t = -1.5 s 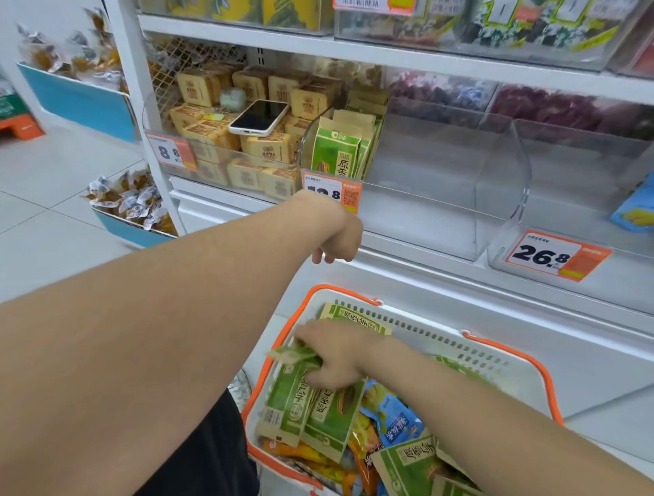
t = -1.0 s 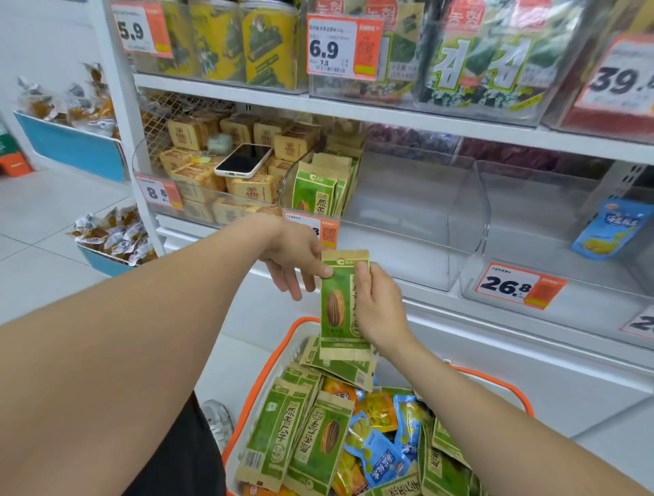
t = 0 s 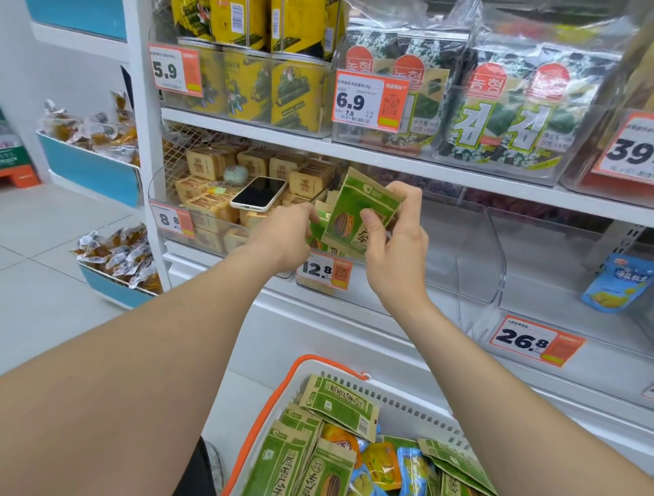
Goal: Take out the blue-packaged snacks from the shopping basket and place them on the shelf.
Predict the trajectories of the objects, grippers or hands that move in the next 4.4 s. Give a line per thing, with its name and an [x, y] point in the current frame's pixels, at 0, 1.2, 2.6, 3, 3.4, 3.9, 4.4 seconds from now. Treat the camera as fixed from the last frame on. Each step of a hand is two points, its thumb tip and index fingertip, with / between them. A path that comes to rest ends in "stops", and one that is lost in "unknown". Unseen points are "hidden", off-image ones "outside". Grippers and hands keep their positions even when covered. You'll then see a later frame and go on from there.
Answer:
green sunflower seed packet: [358, 213] [340, 229] [321, 234] stops
blue snack pouch: [363, 484] [363, 484] [363, 484] [363, 484] [358, 493] outside [413, 419]
left hand: [297, 243]/[318, 220] [348, 253]/[332, 190] [369, 278]/[378, 270] [370, 386]/[365, 387] unknown
right hand: [372, 211]/[383, 196] [359, 207]/[335, 212] [383, 313]/[390, 315] [413, 477]/[419, 475] unknown

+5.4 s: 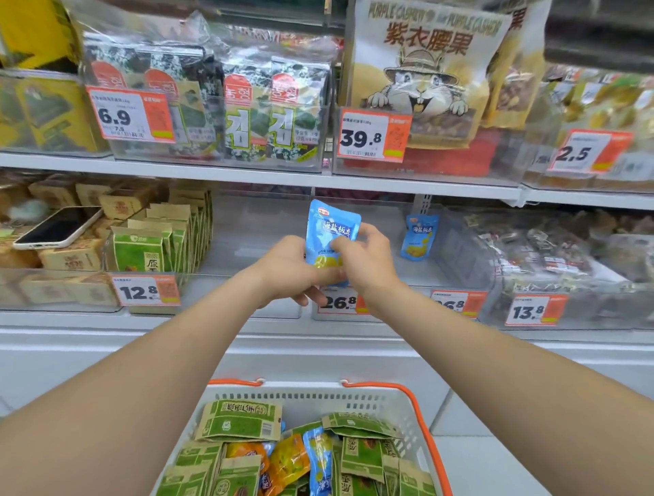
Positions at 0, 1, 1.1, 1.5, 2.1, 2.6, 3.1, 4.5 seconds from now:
blue snack pouch: [331, 237] [423, 247] [425, 247] [424, 238] [421, 244] stops
green sunflower seed packet: outside outside outside outside outside outside outside [249, 318]
left hand: [350, 271]/[342, 268] [397, 294]/[370, 293] [398, 296]/[371, 292] [396, 295]/[373, 290] [352, 305]/[361, 295] [306, 410]/[302, 407] [277, 491]/[278, 493] [259, 301]/[257, 296]
right hand: [336, 246]/[339, 233] [428, 251]/[439, 212] [437, 248]/[444, 209] [416, 268]/[420, 244] [396, 255]/[392, 253] [337, 399]/[339, 402] outside [223, 340]/[251, 292]

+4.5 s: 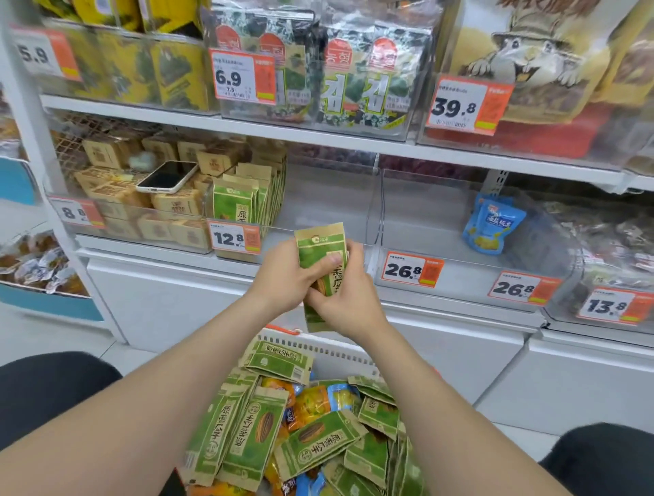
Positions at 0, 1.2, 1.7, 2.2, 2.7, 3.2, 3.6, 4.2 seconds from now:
green sunflower seed packet: [323, 272] [262, 174] [240, 189] [248, 194] [209, 194] [229, 194] [245, 194] [251, 194]
left hand: [338, 256]/[335, 253] [228, 210]/[234, 179] [207, 176]/[216, 155] [259, 205]/[244, 176] [254, 218]/[242, 169] [255, 198]/[243, 186] [255, 212]/[237, 181] [262, 209]/[244, 174]
right hand: [305, 285]/[332, 247] [274, 177]/[269, 156] [242, 205]/[247, 200] [292, 204]/[288, 212] [271, 170]/[249, 185] [270, 178]/[248, 185] [269, 164]/[243, 183] [271, 155]/[244, 172]

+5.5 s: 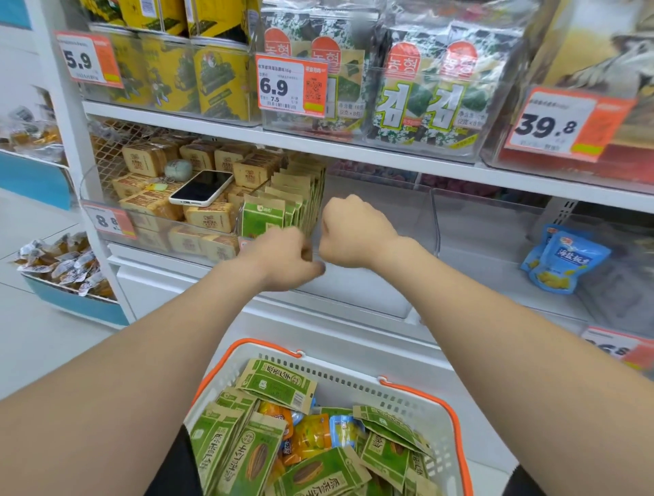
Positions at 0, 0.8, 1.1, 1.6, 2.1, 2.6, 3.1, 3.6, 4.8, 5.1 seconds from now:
green sunflower seed packet: [321, 475] [297, 494] [295, 470] [300, 376] [325, 253] [347, 216] [339, 192] [336, 195] stops
green sunflower seed packet: [277, 385] [277, 385] [277, 385] [277, 385] [277, 385] [277, 385] [277, 385] [277, 385] [277, 385] [252, 373]
left hand: [319, 265]/[299, 274] [319, 335]/[312, 342] [307, 330]/[326, 338] [309, 370]/[292, 355] [321, 216]/[309, 256] [311, 204]/[304, 202] [301, 220]/[286, 188] [300, 222]/[290, 194] [279, 312]/[275, 315] [285, 309]/[280, 311]
right hand: [331, 240]/[333, 235] outside/[310, 464] [325, 484]/[310, 435] [305, 402]/[301, 352] [336, 223]/[367, 215] [342, 199]/[351, 208] [344, 195]/[358, 180] [347, 201]/[381, 185] [267, 371]/[247, 368] [267, 400]/[235, 390]

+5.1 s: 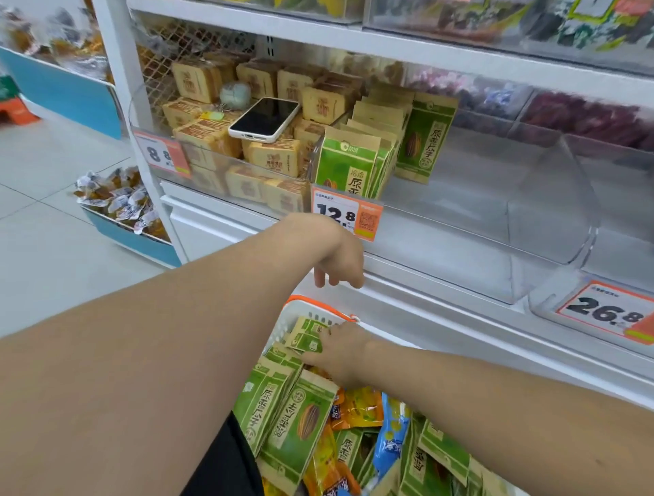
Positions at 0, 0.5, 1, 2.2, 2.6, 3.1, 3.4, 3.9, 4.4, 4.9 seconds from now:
green sunflower seed packet: [311, 336] [315, 336] [349, 285] [435, 144] [427, 140] [428, 134] stops
green sunflower seed packet: [297, 430] [297, 430] [297, 430] [297, 430] [297, 430] [297, 430] [297, 430] [297, 430] [292, 435] [319, 403]
left hand: [361, 277]/[351, 277] [317, 291]/[340, 268] [375, 254]/[343, 249] [407, 176]/[405, 182] [408, 186]/[401, 198] [391, 155]/[386, 139] [340, 250]/[338, 260] [333, 273]/[330, 277] [340, 274]/[335, 273] [347, 279]/[351, 278]
right hand: [326, 368]/[292, 352] [335, 342]/[321, 302] [376, 279]/[365, 255] [452, 150]/[474, 129] [438, 149]/[457, 135] [440, 143]/[424, 151] [374, 216]/[384, 226] [316, 379]/[328, 361] [304, 394]/[313, 354] [330, 375]/[328, 346]

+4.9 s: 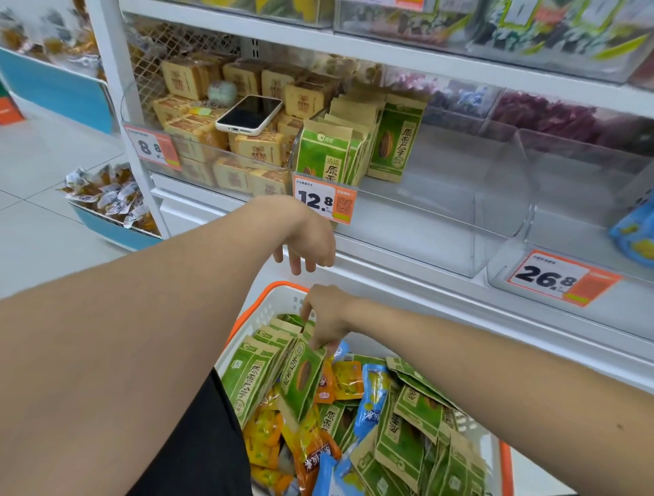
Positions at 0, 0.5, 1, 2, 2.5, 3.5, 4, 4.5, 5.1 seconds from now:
green sunflower seed packet: [302, 375] [316, 273] [367, 226] [407, 161] [400, 146] [387, 156] [382, 202] stops
left hand: [325, 258]/[330, 259] [315, 296]/[314, 266] [395, 239]/[374, 212] [366, 119]/[364, 99] [368, 164]/[350, 117] [372, 152]/[355, 152] [314, 269]/[310, 269] [328, 259]/[327, 260] [330, 253]/[337, 256]
right hand: [312, 348]/[311, 324] [353, 233]/[348, 243] [377, 172]/[375, 184] [415, 128]/[420, 152] [414, 129]/[422, 144] [397, 164]/[395, 169] [345, 270]/[353, 273] [312, 368]/[288, 361] [322, 373]/[307, 348]

